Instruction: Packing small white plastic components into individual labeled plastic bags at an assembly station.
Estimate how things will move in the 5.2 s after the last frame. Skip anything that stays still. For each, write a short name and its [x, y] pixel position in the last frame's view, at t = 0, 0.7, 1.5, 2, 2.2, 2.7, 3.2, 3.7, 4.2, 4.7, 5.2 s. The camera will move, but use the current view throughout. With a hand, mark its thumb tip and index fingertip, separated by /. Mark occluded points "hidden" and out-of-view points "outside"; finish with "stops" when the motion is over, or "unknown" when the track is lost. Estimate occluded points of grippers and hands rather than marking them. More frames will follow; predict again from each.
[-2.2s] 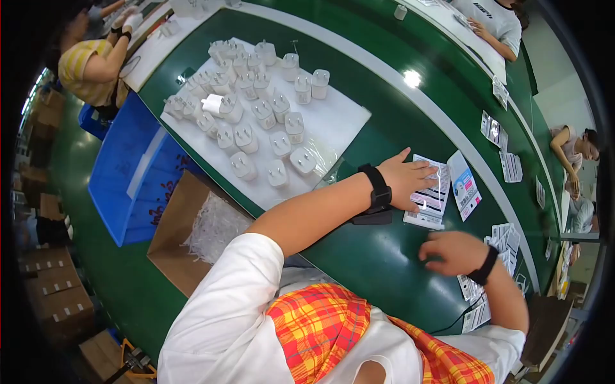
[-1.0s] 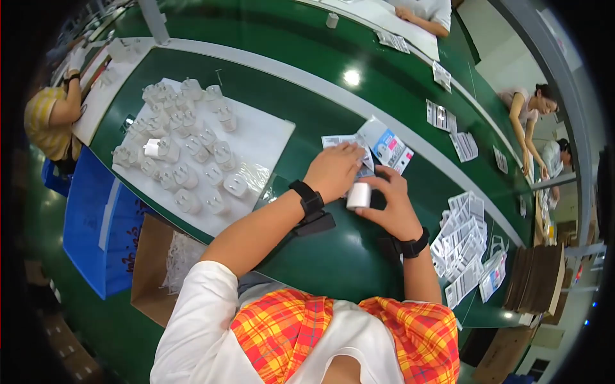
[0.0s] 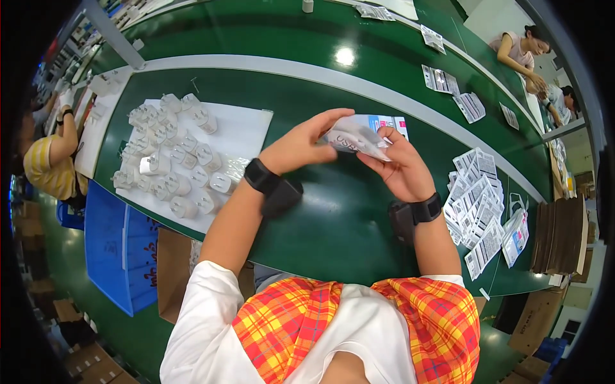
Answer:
printed plastic bag: [356, 140] [377, 126] [366, 148] [377, 154] [373, 155] [377, 150] [431, 56] stops
printed plastic bag: [386, 127] [386, 127] [386, 127] [386, 127] [386, 127] [386, 127] [376, 157] [375, 154] [352, 148] [351, 150] [360, 154]
white USB charger: [344, 140] [356, 137] [367, 134] [373, 136] [368, 135] [371, 134] hidden hidden hidden hidden hidden
left hand: [346, 145]/[350, 129] [346, 128]/[351, 127] [351, 172]/[361, 160] [356, 176]/[365, 163] [356, 176]/[359, 162] [350, 172]/[357, 154] [346, 165]/[355, 145] [341, 160]/[353, 134] [337, 142]/[349, 129] [343, 150]/[353, 129] [365, 170]/[362, 138]
right hand: [382, 148]/[377, 131] [390, 135]/[380, 135] [363, 180]/[362, 178] [506, 271]/[509, 267] [478, 324]/[483, 320] [379, 155]/[380, 112] [416, 86]/[432, 69] [388, 156]/[391, 133] [365, 185]/[353, 171] [352, 175]/[352, 163] [269, 123]/[262, 106]

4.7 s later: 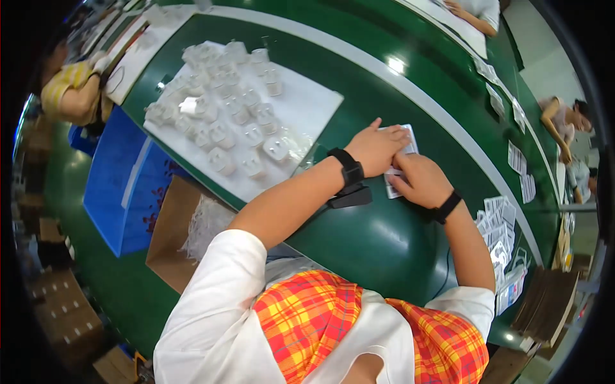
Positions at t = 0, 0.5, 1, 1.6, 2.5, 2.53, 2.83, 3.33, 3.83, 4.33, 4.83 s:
printed plastic bag: [402, 158] [404, 164] [401, 154] [397, 134] [418, 131] [420, 133] [431, 140] [427, 156] [428, 155] [434, 164] [439, 167]
white USB charger: [272, 82] [272, 82] [409, 69] [401, 155] [398, 148] [398, 150] [403, 158] [421, 139] stops
left hand: [392, 156]/[406, 139] [407, 182]/[412, 150] [395, 161]/[401, 146] [394, 151]/[400, 127] [403, 135]/[401, 132] [403, 135]/[401, 134] [402, 127]/[403, 132] [391, 165]/[402, 161] [391, 165]/[407, 158] [390, 169]/[404, 160] [384, 163]/[394, 149]
right hand: [395, 182]/[399, 171] [342, 107]/[338, 88] [404, 74]/[401, 48] [400, 173]/[411, 148] [450, 155]/[442, 141] [438, 154]/[431, 143] [428, 150]/[417, 149] [419, 184]/[413, 177] [403, 182]/[401, 179] [473, 347]/[474, 346] [502, 279]/[512, 266]

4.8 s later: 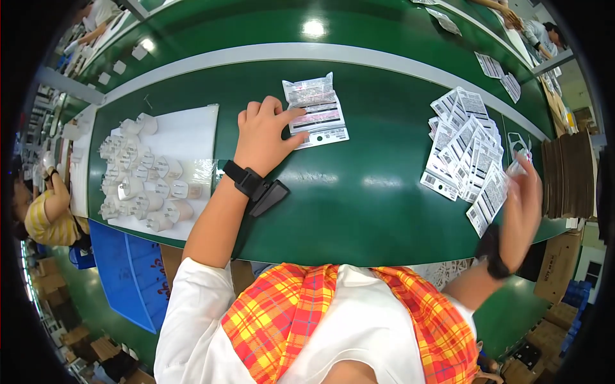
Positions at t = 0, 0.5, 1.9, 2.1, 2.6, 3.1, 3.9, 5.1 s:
printed plastic bag: [315, 111] [342, 24] [357, 13] stops
printed plastic bag: hidden hidden [306, 118] [315, 123] [312, 117] [286, 109] [274, 112] [265, 100]
white USB charger: [309, 92] [348, 22] hidden hidden hidden hidden hidden hidden
white USB charger: [184, 190] [184, 190] [184, 190] [184, 190] [235, 141] [318, 80] [333, 120] hidden
left hand: [295, 136]/[296, 117] [295, 138]/[294, 107] [308, 129]/[305, 106] [322, 150]/[316, 108] [329, 148]/[336, 124] [301, 128]/[304, 108] [278, 122]/[283, 107] [282, 119]/[281, 87]
right hand: [501, 186]/[507, 163] [354, 48]/[370, 20] [325, 160]/[311, 145] [355, 193]/[331, 168] [192, 206]/[187, 181] [308, 92]/[305, 72] [362, 133]/[359, 104] [299, 120]/[302, 100]

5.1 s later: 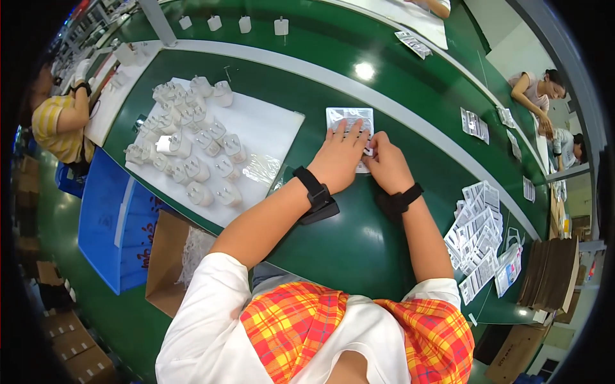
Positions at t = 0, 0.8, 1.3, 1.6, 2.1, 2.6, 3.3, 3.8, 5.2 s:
printed plastic bag: [350, 134] [387, 156] [394, 161] [393, 160] [390, 164] [395, 166] [438, 122] [472, 110] [472, 110]
printed plastic bag: hidden [482, 276] [482, 276] [482, 276] [482, 276] [482, 276] [482, 276] [478, 278] [374, 163]
white USB charger: hidden [372, 175] [394, 147] [393, 146] [391, 147] [396, 148] [444, 114] hidden hidden
white USB charger: [281, 27] [281, 27] [281, 27] [281, 27] [281, 27] [281, 27] [281, 27] [281, 27] [352, 48]
left hand: [351, 155]/[363, 129] [373, 139]/[374, 145] [369, 161]/[374, 160] [370, 176]/[379, 171] [368, 177]/[378, 168] [374, 178]/[381, 167] [359, 176]/[367, 149] [355, 168]/[363, 142] [375, 183]/[380, 166]
right hand: [364, 162]/[372, 147] [394, 161]/[388, 162] [410, 175]/[404, 165] [384, 189]/[378, 182] [415, 213]/[416, 212] [455, 349]/[459, 348] [436, 136]/[454, 118] [473, 285]/[477, 282] [346, 53]/[360, 37]

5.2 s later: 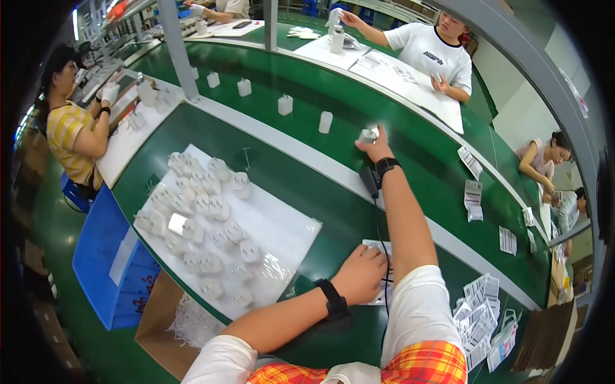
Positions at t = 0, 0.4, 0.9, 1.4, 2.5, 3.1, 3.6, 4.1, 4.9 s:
printed plastic bag: [379, 269] [375, 266] [365, 255] [376, 267] [397, 276] [383, 266] [389, 273] [391, 272] [398, 274]
printed plastic bag: hidden hidden hidden hidden [483, 300] [443, 313] stops
white USB charger: [368, 136] [396, 178] [363, 274] hidden [363, 268] [349, 258] [354, 266] [384, 232] [387, 230]
left hand: [376, 282]/[383, 265] [366, 273]/[378, 260] [365, 259]/[372, 240] [363, 259]/[375, 233] [384, 256]/[394, 251] [375, 251]/[375, 240] [370, 244]/[373, 245] [363, 263]/[371, 259] [370, 272]/[380, 264]
right hand: [362, 139]/[377, 121] [396, 196]/[395, 169] [381, 289]/[389, 266] [378, 272]/[382, 267] [485, 316]/[488, 310] [469, 303]/[473, 309] [389, 265]/[385, 257] [409, 275]/[404, 259] [383, 291]/[382, 290]

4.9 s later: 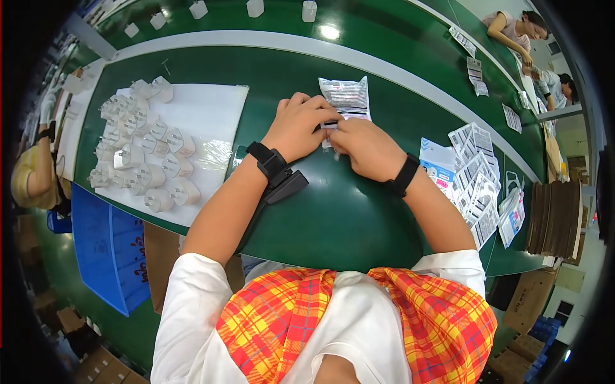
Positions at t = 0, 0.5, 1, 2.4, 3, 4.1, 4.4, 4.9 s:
printed plastic bag: [345, 110] [352, 114] [347, 109] [464, 54] stops
printed plastic bag: [438, 168] [438, 168] [438, 168] [377, 130] [329, 121] [319, 108] [308, 102] [313, 105]
white USB charger: [308, 12] [308, 12] [308, 12] [308, 12] [308, 12] [348, 28] [319, 122] hidden
left hand: [327, 132]/[336, 121] [321, 134]/[329, 119] [315, 127]/[321, 112] [301, 113]/[301, 90] [316, 113]/[326, 98] [315, 123]/[326, 105] [315, 115]/[322, 94] [312, 114]/[313, 89]
right hand: [348, 150]/[346, 148] [462, 309]/[465, 304] [355, 128]/[370, 100] [362, 151]/[356, 128] [339, 133]/[326, 117] [364, 32]/[360, 23] [341, 141]/[339, 102] [335, 122]/[339, 105]

